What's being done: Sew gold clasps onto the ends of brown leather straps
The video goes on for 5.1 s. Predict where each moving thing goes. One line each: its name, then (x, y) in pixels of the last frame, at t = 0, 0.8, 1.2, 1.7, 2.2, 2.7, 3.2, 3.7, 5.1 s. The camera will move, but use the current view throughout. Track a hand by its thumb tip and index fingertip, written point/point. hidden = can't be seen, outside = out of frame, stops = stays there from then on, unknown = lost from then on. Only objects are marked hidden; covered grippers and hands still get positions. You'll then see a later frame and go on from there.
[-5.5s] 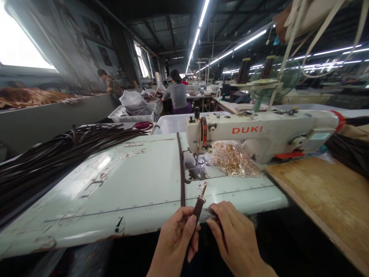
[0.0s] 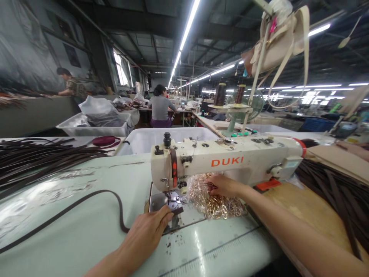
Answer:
brown leather strap: (75, 205) (25, 237) (24, 237) (13, 242) outside outside outside outside outside
gold swivel clasp: hidden hidden hidden hidden (209, 210) (213, 190) (205, 201) (206, 219) (203, 210)
metal thread snips: (211, 185) hidden hidden (229, 185) (226, 200) (219, 188) (215, 198) (222, 200) (226, 201)
left hand: (170, 213)/(169, 222) (171, 219)/(173, 225) (170, 219)/(173, 227) (174, 218)/(176, 215) (206, 203)/(206, 208) (198, 201)/(204, 204) (191, 208)/(200, 207) (190, 213)/(201, 212) (203, 209)/(201, 215)
right hand: (213, 193)/(212, 192) (219, 190)/(222, 192) (220, 189)/(222, 192) (214, 188)/(217, 196) (212, 207)/(212, 206) (210, 200)/(210, 200) (209, 207)/(203, 205) (211, 219)/(209, 219) (206, 214)/(208, 210)

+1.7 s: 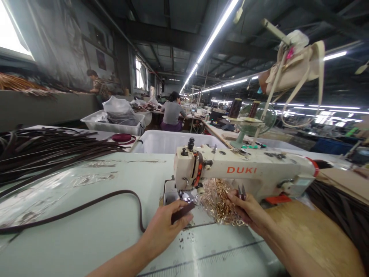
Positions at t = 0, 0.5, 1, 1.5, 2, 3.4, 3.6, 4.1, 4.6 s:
brown leather strap: (78, 209) (36, 238) (67, 232) (63, 231) (71, 230) (66, 233) (63, 233) (39, 237) (20, 236)
gold swivel clasp: hidden (224, 212) (227, 195) (220, 203) (223, 219) (220, 210) (220, 208) (209, 216) (198, 210)
metal thread snips: (242, 193) (241, 205) (233, 195) (230, 202) (238, 204) (241, 205) (242, 198) (221, 215) (211, 209)
left hand: (192, 214)/(193, 213) (222, 204)/(221, 210) (213, 204)/(219, 207) (207, 209)/(215, 209) (207, 212)/(217, 212) (220, 209)/(218, 215) (215, 207)/(212, 211) (205, 219)/(200, 219) (180, 215)/(178, 222)
right hand: (228, 194)/(229, 202) (228, 209)/(227, 210) (224, 204)/(224, 204) (224, 209)/(219, 207) (228, 218)/(225, 220) (223, 214)/(224, 212) (227, 204)/(228, 202) (210, 220)/(211, 230) (199, 211)/(197, 219)

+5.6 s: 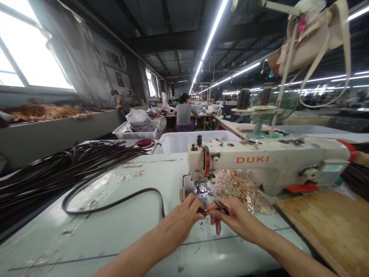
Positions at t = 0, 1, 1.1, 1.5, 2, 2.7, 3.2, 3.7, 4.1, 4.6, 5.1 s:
brown leather strap: (78, 213) (102, 202) (101, 202) (103, 200) (115, 192) (133, 180) (135, 180) (142, 179) (133, 180) (121, 183) (118, 185)
gold swivel clasp: (206, 212) (205, 207) (206, 206) (203, 207) (204, 208) (199, 204) (199, 202) (199, 199) (199, 198) (197, 198) hidden
metal thread snips: (222, 207) (210, 199) (211, 194) hidden hidden hidden hidden (206, 202) (204, 195) (205, 212) (200, 213)
left hand: (202, 214)/(205, 216) (197, 198)/(199, 203) (196, 198)/(198, 202) (195, 197)/(195, 193) (195, 199)/(199, 198) (196, 192)/(200, 194) (195, 194)/(200, 194) (192, 193)/(199, 192) (194, 189)/(198, 190) (194, 188)/(196, 191) (195, 187)/(195, 192)
right hand: (210, 210)/(210, 222) (204, 201)/(209, 209) (204, 200)/(207, 202) (202, 201)/(196, 202) (205, 202)/(200, 201) (206, 201)/(201, 195) (208, 201)/(203, 198) (211, 198)/(206, 197) (209, 194)/(204, 191) (205, 203)/(201, 200) (204, 204)/(197, 200)

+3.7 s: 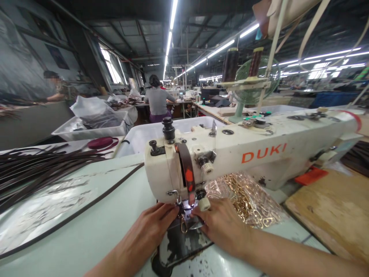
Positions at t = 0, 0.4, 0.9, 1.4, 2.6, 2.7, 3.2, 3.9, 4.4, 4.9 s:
brown leather strap: (46, 234) (11, 251) outside outside outside outside outside outside outside outside
gold swivel clasp: (183, 225) (183, 224) (180, 225) hidden (189, 205) (188, 204) (188, 205) hidden hidden hidden
metal thread snips: (195, 225) (191, 213) (195, 249) (187, 255) hidden hidden hidden hidden hidden hidden
left hand: (172, 218)/(183, 212) (174, 211)/(180, 209) (174, 209)/(177, 211) (175, 209)/(176, 214) (173, 213)/(177, 210) (173, 212)/(176, 210) (173, 211)/(175, 209) (176, 257)/(188, 244) (181, 238)/(173, 229) (185, 241)/(173, 232)
right hand: (201, 217)/(195, 217) (198, 211)/(191, 206) (194, 233)/(188, 227) (192, 234)/(180, 231) (199, 205)/(187, 204) (201, 205)/(187, 203) (197, 203)/(186, 204) (192, 210)/(191, 199) (189, 216)/(190, 205) (187, 221)/(189, 214)

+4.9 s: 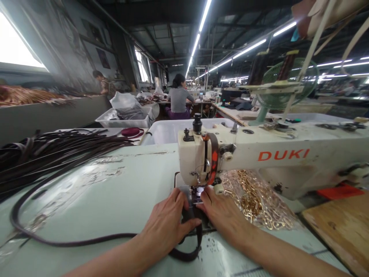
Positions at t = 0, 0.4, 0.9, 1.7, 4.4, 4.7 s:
brown leather strap: (52, 244) (49, 244) (49, 249) (66, 243) (199, 227) (200, 239)
left hand: (196, 220)/(187, 210) (196, 222)/(188, 213) (196, 250)/(201, 217) (183, 240)/(201, 217) (183, 230)/(200, 218) (185, 241)/(201, 216)
right hand: (199, 206)/(201, 201) (203, 201)/(205, 194) (214, 215)/(200, 210) (214, 217)/(199, 213) (212, 219)/(206, 217) (214, 219)/(205, 218)

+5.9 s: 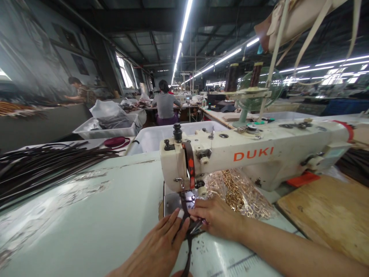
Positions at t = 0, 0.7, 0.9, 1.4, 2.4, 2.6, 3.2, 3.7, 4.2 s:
brown leather strap: (189, 246) (190, 245) (190, 243) (191, 240) (188, 232) (186, 218) (184, 205) (183, 199) (181, 198)
left hand: (182, 269)/(193, 226) (185, 271)/(195, 223) (186, 275)/(194, 224) outside/(195, 223) outside/(191, 225) (191, 276)/(191, 225) (175, 235)/(191, 217) (174, 212)/(182, 205) (179, 197)/(181, 200)

